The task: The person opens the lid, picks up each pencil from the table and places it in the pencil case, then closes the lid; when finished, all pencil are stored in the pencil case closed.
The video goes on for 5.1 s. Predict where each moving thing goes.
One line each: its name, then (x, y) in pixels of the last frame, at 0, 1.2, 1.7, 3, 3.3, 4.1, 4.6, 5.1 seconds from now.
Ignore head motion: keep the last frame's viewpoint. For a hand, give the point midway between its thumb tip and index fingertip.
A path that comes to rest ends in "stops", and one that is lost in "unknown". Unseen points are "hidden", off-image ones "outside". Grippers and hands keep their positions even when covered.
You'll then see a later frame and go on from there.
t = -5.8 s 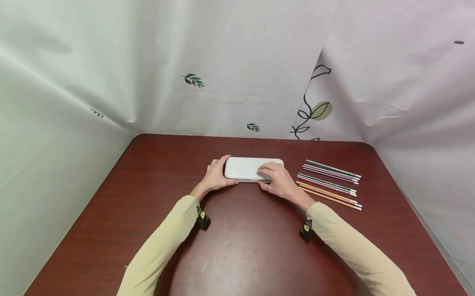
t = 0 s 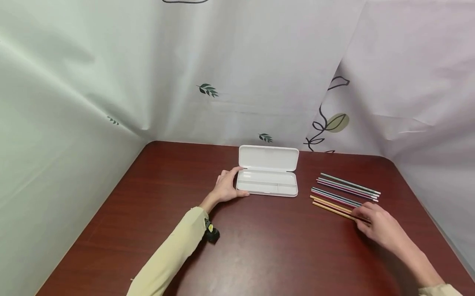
yellow pencil: (344, 215) (343, 217) (324, 198) (274, 179) (270, 178) (267, 179) stops
right hand: (354, 222) (354, 225) (335, 206) (286, 182) (280, 181) (274, 181) stops

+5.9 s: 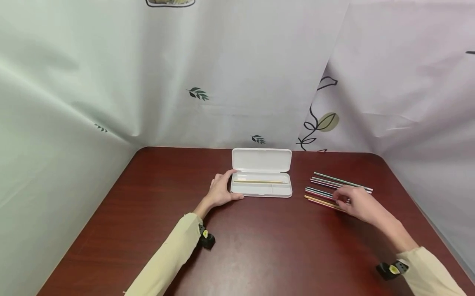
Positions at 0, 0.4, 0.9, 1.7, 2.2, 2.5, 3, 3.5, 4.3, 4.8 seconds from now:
red pencil: (335, 208) (335, 208) (338, 210) (338, 210) (338, 211) (337, 211) (326, 202) (303, 192) (278, 182) (265, 181)
right hand: (335, 204) (351, 215) (354, 219) (354, 219) (354, 220) (353, 219) (340, 210) (317, 197) (291, 185) (279, 183)

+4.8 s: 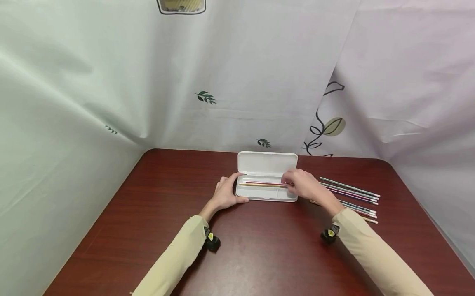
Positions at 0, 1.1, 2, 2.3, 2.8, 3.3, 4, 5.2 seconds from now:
yellow pencil: (368, 220) (368, 220) (368, 220) (368, 220) (368, 220) (349, 211) stops
right hand: (284, 186) (276, 186) (313, 190) (329, 198) (355, 214) (368, 222) stops

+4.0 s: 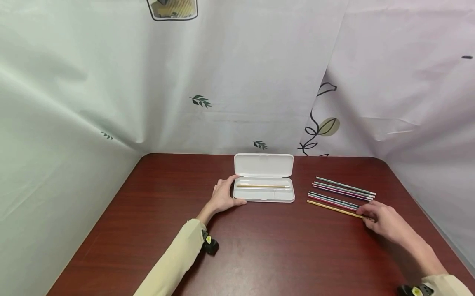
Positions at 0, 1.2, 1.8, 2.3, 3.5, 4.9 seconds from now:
yellow pencil: (339, 210) (340, 212) (335, 207) (315, 199) (273, 186) (263, 187)
right hand: (361, 221) (362, 222) (357, 216) (336, 205) (295, 189) (280, 187)

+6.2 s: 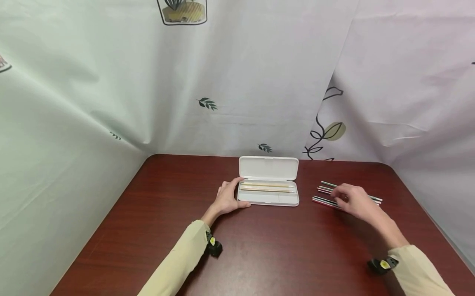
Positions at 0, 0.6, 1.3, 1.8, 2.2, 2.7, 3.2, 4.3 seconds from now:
red pencil: (334, 207) (334, 207) (346, 211) (347, 211) (348, 211) (347, 212) (345, 211) (310, 198)
right hand: (333, 200) (365, 219) (368, 220) (368, 221) (367, 222) (367, 223) (364, 221) (330, 202)

